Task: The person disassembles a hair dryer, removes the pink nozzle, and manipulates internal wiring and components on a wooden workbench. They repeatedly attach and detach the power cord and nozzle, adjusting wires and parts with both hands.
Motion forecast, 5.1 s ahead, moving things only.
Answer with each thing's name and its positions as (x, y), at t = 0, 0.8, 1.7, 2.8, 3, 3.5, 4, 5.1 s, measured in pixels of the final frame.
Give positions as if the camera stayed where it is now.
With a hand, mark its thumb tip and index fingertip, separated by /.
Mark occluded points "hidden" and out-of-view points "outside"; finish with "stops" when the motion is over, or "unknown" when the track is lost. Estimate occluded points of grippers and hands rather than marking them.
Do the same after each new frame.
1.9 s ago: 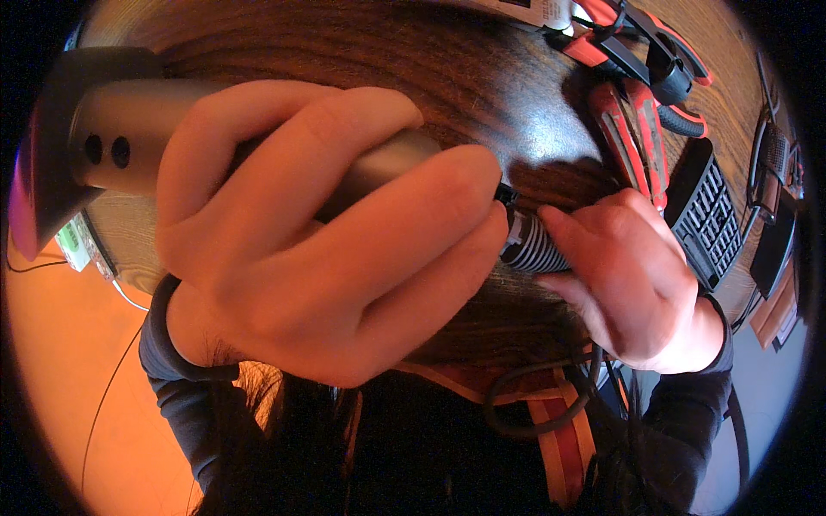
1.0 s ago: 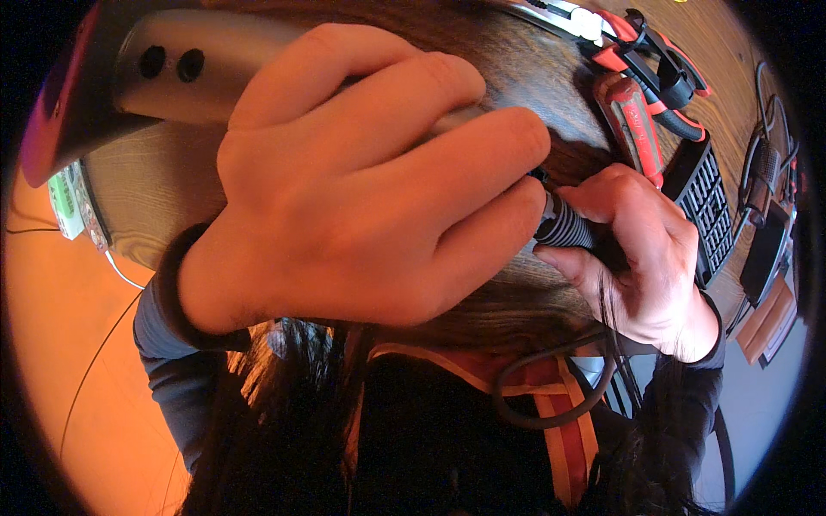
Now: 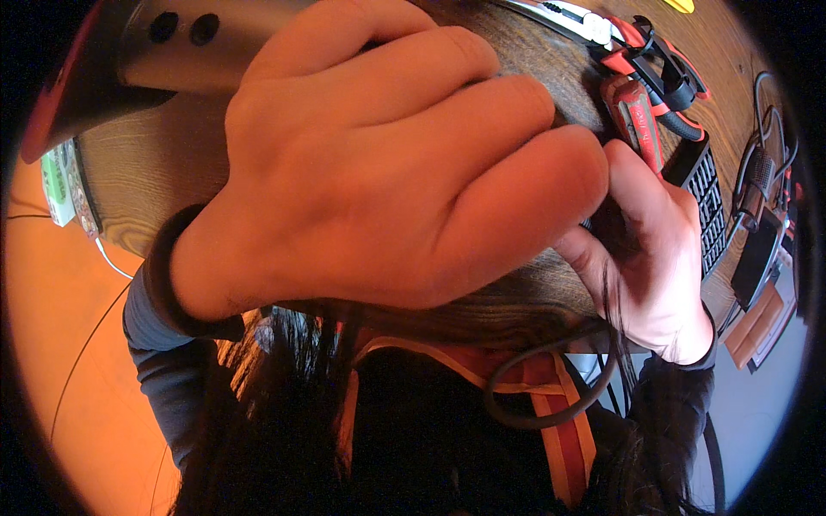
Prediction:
gray and pink hair dryer: (213, 49) (209, 53) (212, 71) (208, 86) (246, 118) (257, 68) (238, 73) (256, 87)
power cord with ribbed collar: (596, 381) (613, 382) (564, 208) (573, 221) (552, 236) (601, 243) (506, 203) (501, 186)
left hand: (510, 182)/(538, 137) (501, 199)/(556, 173) (475, 197)/(508, 207) (500, 227)/(533, 231) (507, 247)/(552, 267) (504, 242)/(560, 224) unknown
right hand: (539, 232)/(570, 181) (565, 219)/(592, 180) (560, 243)/(581, 175) (555, 261)/(584, 197) (549, 275)/(562, 220) (553, 246)/(585, 219) (500, 227)/(538, 201) (460, 187)/(509, 155)

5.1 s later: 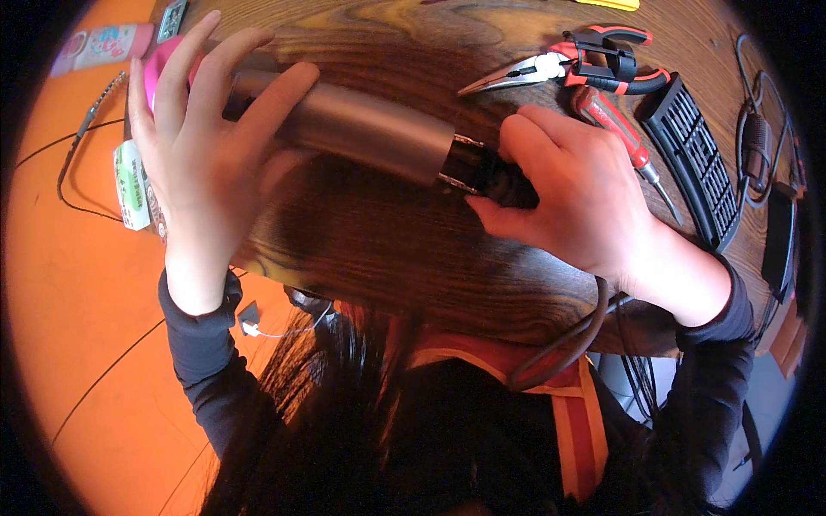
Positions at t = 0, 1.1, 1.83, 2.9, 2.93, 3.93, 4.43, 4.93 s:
gray and pink hair dryer: (323, 119) (280, 112) (282, 118) (278, 117) (276, 116) (279, 103) stops
power cord with ribbed collar: (519, 188) (522, 186) (540, 215) (531, 227) (528, 228) (547, 222) (535, 206) (554, 216)
left hand: (252, 134)/(297, 67) (447, 192)/(479, 136) (452, 199)/(477, 159) (460, 199)/(486, 164) (462, 201)/(488, 164) (466, 198)/(495, 157) (448, 202)/(496, 164) (451, 196)/(502, 162)
right hand: (487, 195)/(519, 160) (501, 204)/(521, 156) (539, 252)/(541, 192) (552, 242)/(542, 212) (552, 241)/(541, 213) (555, 229)/(541, 187) (550, 254)/(566, 192) (571, 242)/(565, 198)

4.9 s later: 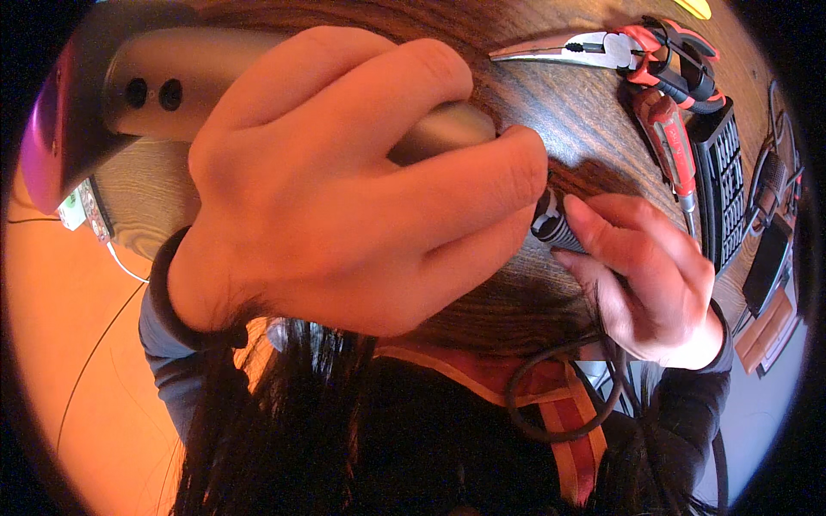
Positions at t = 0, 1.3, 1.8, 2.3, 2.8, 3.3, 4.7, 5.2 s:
gray and pink hair dryer: (196, 80) (189, 84) (188, 81) (187, 80) (189, 79) (171, 59) hidden hidden
power cord with ribbed collar: (558, 228) (553, 225) (559, 222) (557, 223) (543, 230) (550, 211) (551, 201) (538, 201)
left hand: (441, 203)/(515, 165) (427, 231)/(504, 187) (430, 231)/(505, 185) (424, 225)/(511, 181) (443, 203)/(508, 160) (467, 188)/(543, 149) unknown
right hand: (570, 256)/(579, 215) (546, 247)/(565, 197) (552, 250)/(571, 199) (550, 249)/(568, 196) (549, 239)/(552, 200) (552, 229)/(551, 182) (550, 228)/(558, 181) (551, 220)/(546, 183)

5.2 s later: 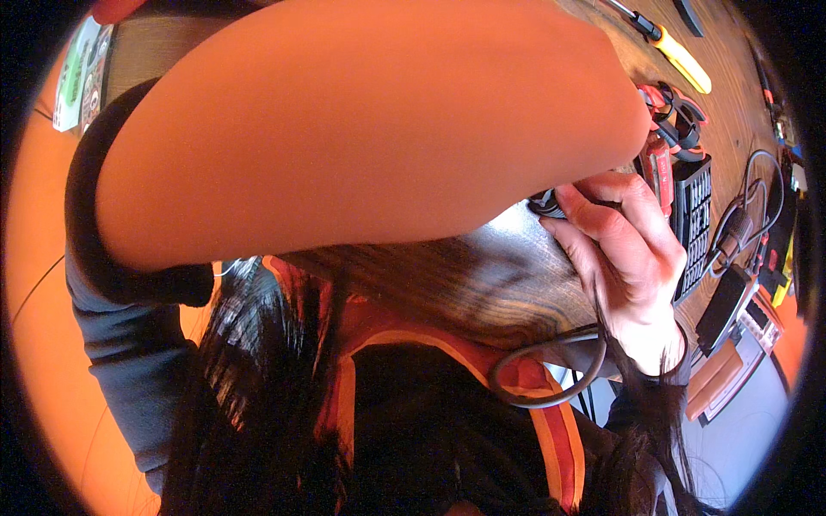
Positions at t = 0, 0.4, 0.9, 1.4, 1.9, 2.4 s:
power cord with ribbed collar: (549, 205) (546, 208) (542, 207) (551, 210) (532, 201) (533, 181)
right hand: (554, 225)/(562, 190) (557, 238)/(565, 199) (544, 233)/(555, 210) (538, 235)/(561, 204) (526, 228)/(558, 209) (515, 191)/(544, 166)

